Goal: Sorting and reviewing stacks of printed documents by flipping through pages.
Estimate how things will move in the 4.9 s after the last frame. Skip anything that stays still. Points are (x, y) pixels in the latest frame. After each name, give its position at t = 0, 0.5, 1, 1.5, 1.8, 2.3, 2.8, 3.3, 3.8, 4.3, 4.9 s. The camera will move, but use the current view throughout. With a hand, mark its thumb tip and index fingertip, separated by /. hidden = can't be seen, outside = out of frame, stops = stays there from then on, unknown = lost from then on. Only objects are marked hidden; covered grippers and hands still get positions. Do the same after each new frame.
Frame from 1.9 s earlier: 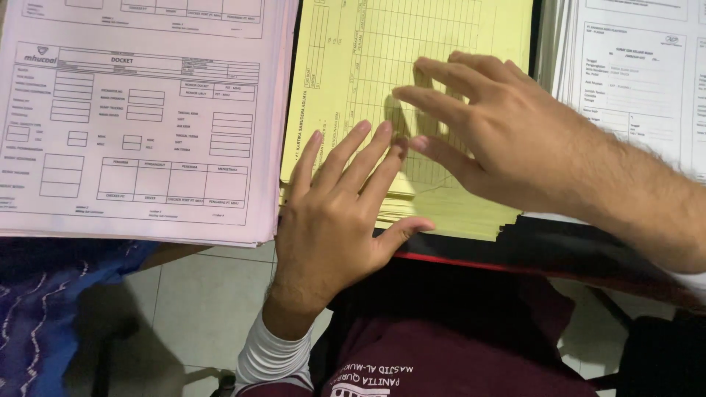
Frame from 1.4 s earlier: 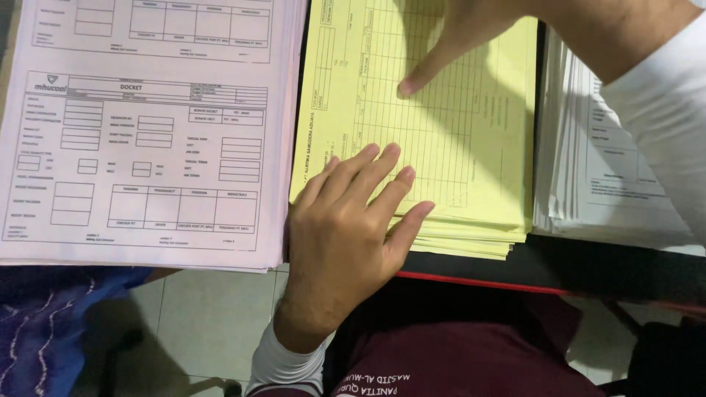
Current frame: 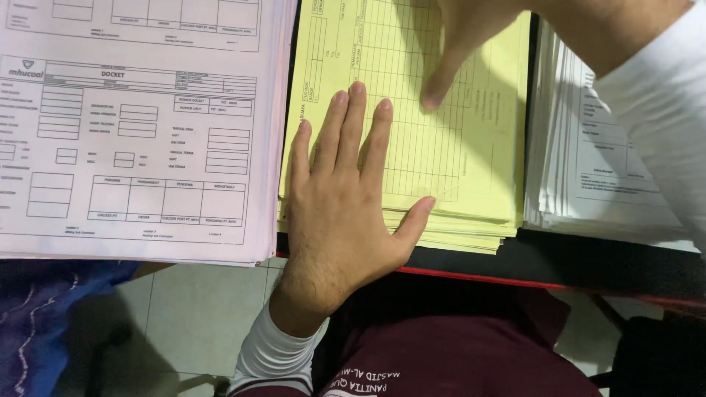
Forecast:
left hand: (432, 198)/(384, 99) (435, 196)/(388, 98) (415, 182)/(399, 100) (432, 168)/(418, 126) (592, 198)/(650, 143) outside outside outside outside (670, 174)/(694, 170) (657, 220)/(674, 153)

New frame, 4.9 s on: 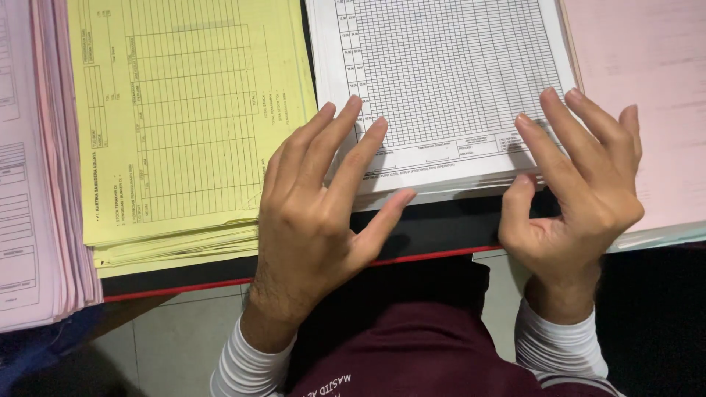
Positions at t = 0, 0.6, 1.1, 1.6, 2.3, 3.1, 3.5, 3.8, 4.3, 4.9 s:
white sheet with dense grid: (441, 66) (435, 63) (435, 63) (435, 63) (435, 63) (435, 63) (434, 47) (442, 45) (436, 53) (431, 73)
left hand: (412, 186)/(380, 124) (394, 187)/(399, 154) (391, 191)/(395, 163) (393, 192)/(394, 165) (431, 186)/(407, 121) (419, 177)/(375, 150) (420, 175)/(371, 156) (417, 181)/(375, 124) (422, 184)/(374, 111) (405, 182)/(379, 122)
right hand: (530, 171)/(516, 125) (446, 182)/(417, 118) unknown

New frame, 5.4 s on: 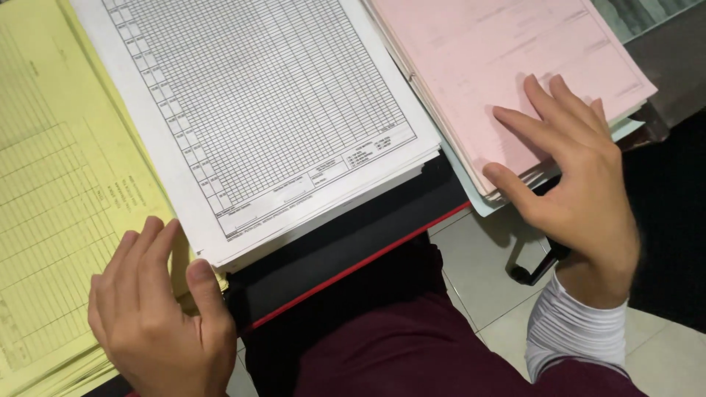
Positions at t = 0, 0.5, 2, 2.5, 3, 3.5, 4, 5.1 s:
pink sheet with faint print: (502, 55) (511, 49) outside outside outside outside outside outside
left hand: (197, 260)/(175, 228) (200, 271)/(174, 235) outside outside outside outside outside outside
right hand: (484, 166)/(494, 112) (592, 120)/(567, 99) outside outside outside outside outside outside

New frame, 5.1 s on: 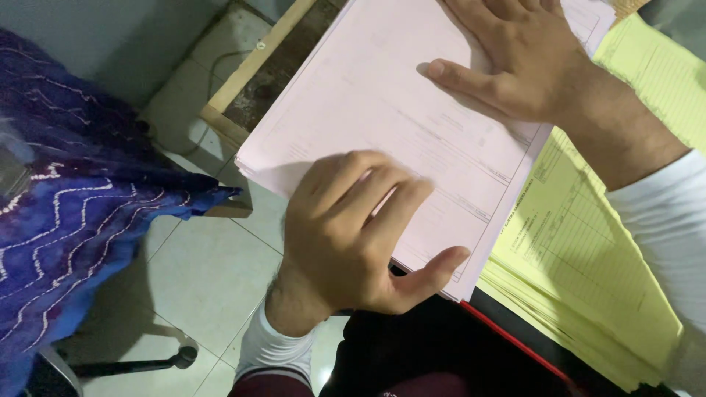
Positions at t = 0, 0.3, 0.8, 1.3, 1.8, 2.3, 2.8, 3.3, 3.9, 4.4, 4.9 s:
yellow form with black bar: hidden hidden hidden hidden hidden outside outside outside outside outside (673, 195)
left hand: (465, 248)/(425, 192) (414, 235)/(419, 164) (411, 241)/(411, 165) (430, 239)/(426, 171) (492, 211)/(472, 185) (644, 337)/(651, 320) outside outside outside outside (605, 320)/(702, 327)
right hand: (431, 70)/outside (429, 72)/outside (415, 149)/(404, 31) (508, 383)/(464, 261) (561, 354)/(587, 293) outside outside outside outside outside outside

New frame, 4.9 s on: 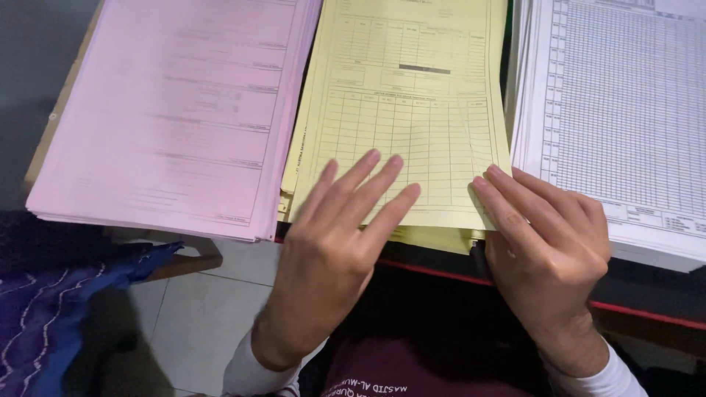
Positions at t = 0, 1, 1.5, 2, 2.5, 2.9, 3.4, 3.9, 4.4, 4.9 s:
left hand: (368, 216)/(413, 186) (397, 203)/(394, 149) (400, 199)/(395, 151) (420, 200)/(379, 140) (426, 199)/(376, 113) (430, 202)/(382, 114) (432, 206)/(383, 117) (434, 195)/(416, 122) (436, 200)/(414, 145) (659, 261)/(660, 224)
right hand: (507, 191)/(476, 186) (480, 211)/(456, 148) (376, 101)/(370, 28) (396, 106)/(386, 3) (443, 179)/(373, 45) (433, 138)/(387, 10) (451, 240)/(386, 111) (448, 348)/(437, 226) outside outside

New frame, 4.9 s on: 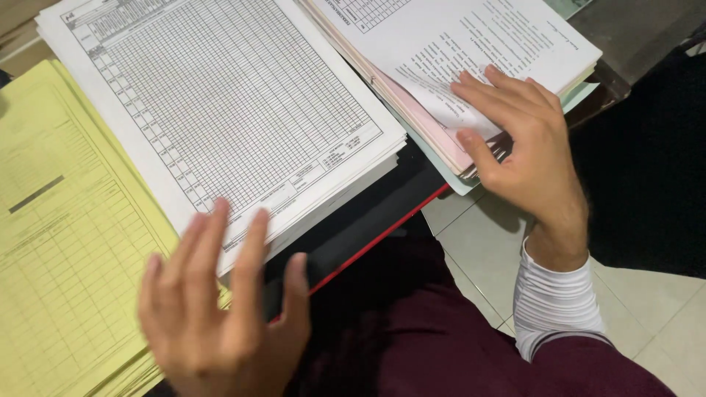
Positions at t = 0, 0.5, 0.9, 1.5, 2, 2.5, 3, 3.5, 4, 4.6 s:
white sheet with text, table and chart: (452, 33) (461, 36) (329, 95) (258, 113) (241, 95) (233, 87) (219, 90) stops
left hand: (289, 243)/(257, 219) (397, 218)/(405, 190) (324, 263)/(333, 245) (202, 318)/(216, 284) (217, 244)/(205, 236) (234, 239)/(204, 229) (257, 245)/(230, 232) (281, 239)/(256, 202) (266, 236)/(252, 202) (284, 235)/(253, 201)
right hand: (464, 130)/(457, 87) (546, 111)/(515, 87) (401, 180)/(389, 198) (359, 176)/(327, 195) (359, 156)/(304, 152) (340, 173)/(297, 153) (290, 221)/(239, 181) (198, 165)/(162, 110) (129, 90)/outside (215, 168)/(160, 101)

